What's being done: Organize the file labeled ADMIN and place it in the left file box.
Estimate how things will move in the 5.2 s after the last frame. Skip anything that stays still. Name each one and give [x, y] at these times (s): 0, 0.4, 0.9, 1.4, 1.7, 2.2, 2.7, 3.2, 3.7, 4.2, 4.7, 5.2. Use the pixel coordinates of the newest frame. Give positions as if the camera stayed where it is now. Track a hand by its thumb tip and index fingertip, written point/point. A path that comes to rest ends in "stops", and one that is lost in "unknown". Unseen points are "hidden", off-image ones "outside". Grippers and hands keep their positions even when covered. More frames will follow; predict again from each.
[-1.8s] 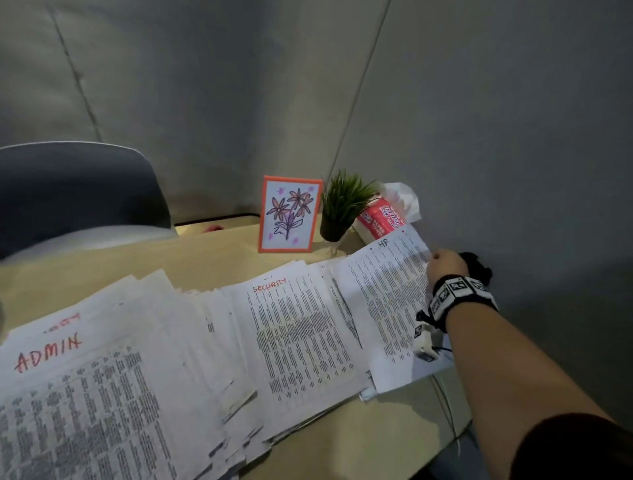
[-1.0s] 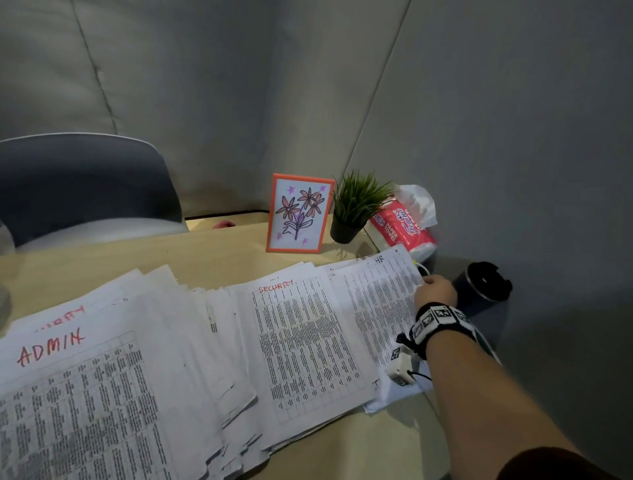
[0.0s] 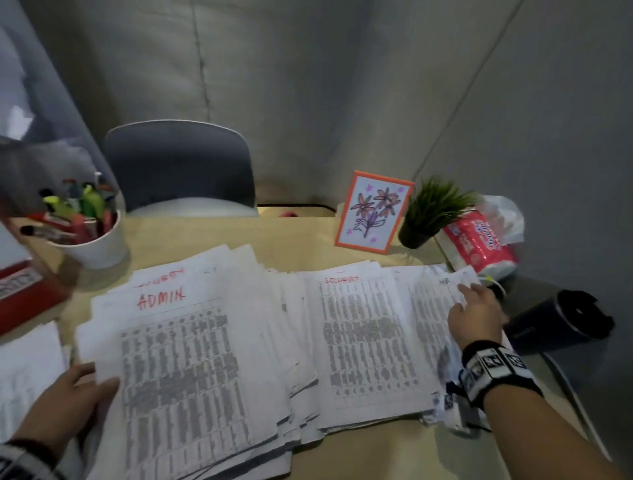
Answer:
papers with black HR heading: [447, 332] [176, 433] stops
papers with red ADMIN heading: [178, 381] [178, 384] [173, 416] [175, 436] [169, 431] [161, 411] [149, 411] outside outside outside stops
papers with red SECURITY heading: hidden hidden hidden [186, 292] [186, 292] [194, 315] [202, 336] [210, 357] [211, 362] [197, 370] [219, 381] [186, 419]
left hand: [102, 381]/[83, 376] [126, 390]/[129, 385] [117, 395]/[131, 383] [120, 409]/[123, 383] [101, 421]/[122, 422] [96, 370]/[123, 399] [100, 412]/[108, 390] outside outside [92, 384]/[76, 375] [88, 396]/[100, 379] [112, 421]/[128, 393]
right hand: [461, 307]/[460, 290] [287, 342]/[284, 331] [251, 361]/[240, 360] [247, 385]/[242, 378] [253, 374]/[245, 352] [245, 360]/[249, 369] [250, 348]/[251, 359] [243, 357]/[283, 336] [240, 361]/[273, 337] [249, 347]/[268, 357] [278, 365]/[273, 360] [255, 380]/[243, 375]

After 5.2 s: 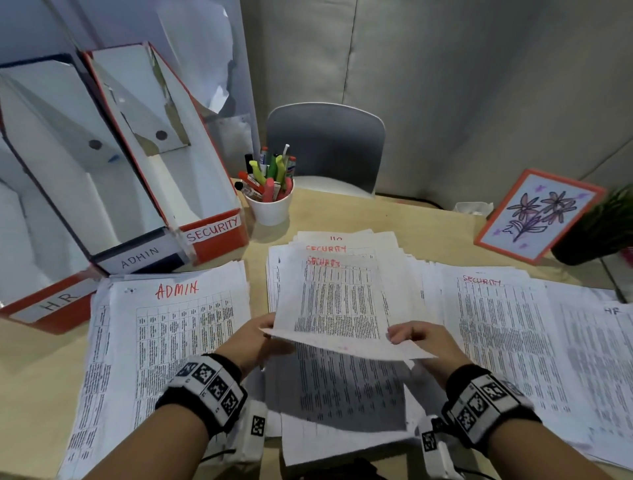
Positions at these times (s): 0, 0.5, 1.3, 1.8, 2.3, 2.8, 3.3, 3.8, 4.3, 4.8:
papers with red SECURITY heading: [344, 366] [343, 365] [349, 363] [351, 359] [351, 354] [357, 334] [369, 271] [356, 270] [459, 299] [524, 341]
left hand: [294, 348]/[298, 330] [296, 341]/[303, 344] [297, 300]/[288, 297] [292, 307]/[290, 288] [276, 316]/[296, 316] [292, 298]/[301, 311] [312, 263]/[313, 256] [297, 275]/[298, 258] [297, 299]/[299, 291] [264, 305]/[258, 289]
right hand: [400, 353]/[394, 345] [391, 345]/[383, 326] [413, 357]/[398, 355] [413, 349]/[401, 354] [411, 337]/[403, 336] [400, 319]/[405, 308] [407, 286]/[407, 272] [401, 302]/[395, 278] [516, 306]/[507, 308] [595, 357]/[574, 348]

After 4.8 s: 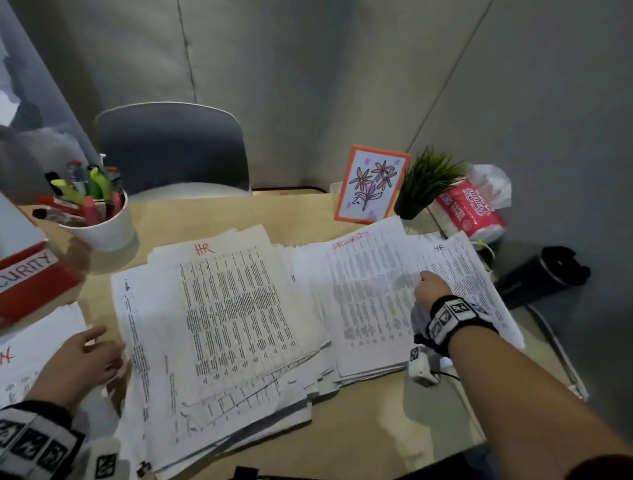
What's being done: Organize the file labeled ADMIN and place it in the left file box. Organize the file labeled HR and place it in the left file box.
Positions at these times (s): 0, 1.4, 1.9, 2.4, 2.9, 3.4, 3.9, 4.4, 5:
papers with red HR heading: [235, 312] [246, 317] [277, 305] [242, 322] [219, 329] [224, 356] [236, 360] [222, 338] [224, 344]
left hand: [117, 345]/[109, 328] [170, 318]/[147, 322] [146, 325]/[130, 321] [130, 329]/[129, 315] [165, 339]/[164, 330] [158, 341]/[169, 331] [155, 335]/[132, 321] [132, 303]/[155, 313] [170, 343]/[173, 336]
right hand: [426, 288]/[415, 286] [286, 289]/[289, 298] [327, 295]/[322, 288] [293, 304]/[281, 294] [261, 302]/[256, 301] [270, 321]/[260, 317] [280, 326]/[273, 325] [271, 313]/[266, 309] [259, 315]/[262, 292]

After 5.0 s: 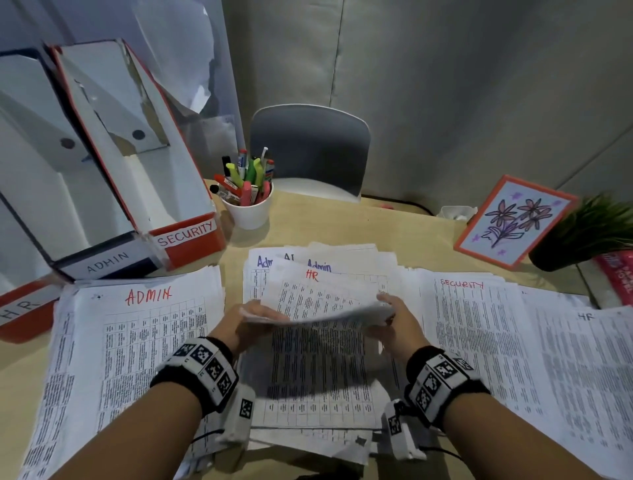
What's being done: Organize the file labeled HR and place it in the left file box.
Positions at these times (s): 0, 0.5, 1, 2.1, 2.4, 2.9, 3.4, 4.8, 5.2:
papers with red HR heading: [318, 341] [321, 329] [330, 268] hidden hidden hidden [601, 379] stops
single sheet with red HR heading: hidden hidden [329, 361] [329, 361] [329, 361] [329, 361] hidden [318, 376] [368, 360]
left hand: [282, 326]/[287, 322] [280, 299]/[278, 298] [274, 276]/[271, 251] unknown
right hand: [363, 327]/[369, 304] [367, 313]/[363, 302] [381, 287]/[386, 261] unknown

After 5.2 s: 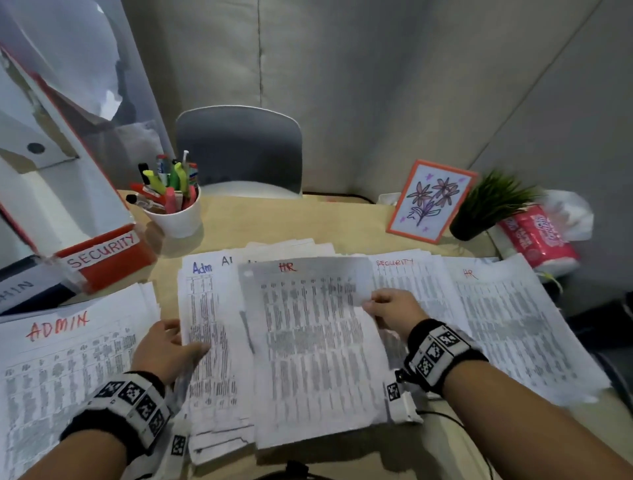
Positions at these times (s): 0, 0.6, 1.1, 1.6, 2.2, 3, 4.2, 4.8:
single sheet with red HR heading: [312, 346] [536, 319] [509, 325] [494, 322] stops
papers with blue Admin heading: [307, 287] [307, 287] [307, 287] [307, 287] [300, 325] [297, 386] [293, 365] [274, 331]
right hand: [364, 308]/[365, 309] [611, 286]/[602, 287] [562, 289]/[555, 292] [369, 288]/[372, 293] [334, 302]/[346, 315] [327, 353]/[322, 335] [326, 327]/[329, 296] [318, 312]/[326, 297]

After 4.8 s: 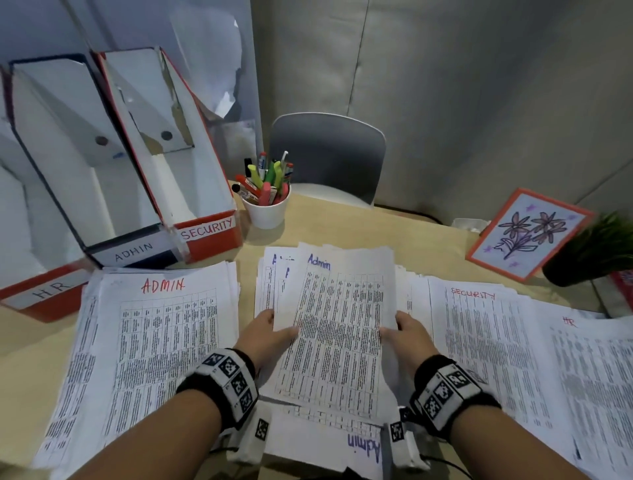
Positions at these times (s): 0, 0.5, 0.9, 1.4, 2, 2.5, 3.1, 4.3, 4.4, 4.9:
papers with blue Admin heading: [336, 335] [341, 284] [348, 255] [334, 269] [199, 333] [172, 358] [155, 348] stops
papers with blue and black Admin labels: hidden hidden [280, 325] [280, 325] [280, 325] [280, 325] [280, 325] [344, 332] stops
left hand: [300, 326]/[282, 318] [291, 298]/[292, 281] [284, 280]/[286, 261] [274, 312]/[278, 295] [130, 338]/[134, 352] [94, 372]/[92, 373] [240, 323]/[236, 308] [253, 319]/[242, 313] [252, 318]/[241, 312] [246, 306]/[246, 322]
right hand: [384, 326]/[392, 313] [391, 306]/[387, 295] [398, 296]/[393, 276] [386, 313]/[378, 302] [256, 351]/[267, 364] [222, 363]/[235, 370] [373, 324]/[379, 315] [403, 338]/[393, 333] [406, 338]/[396, 334] [407, 341]/[409, 345]

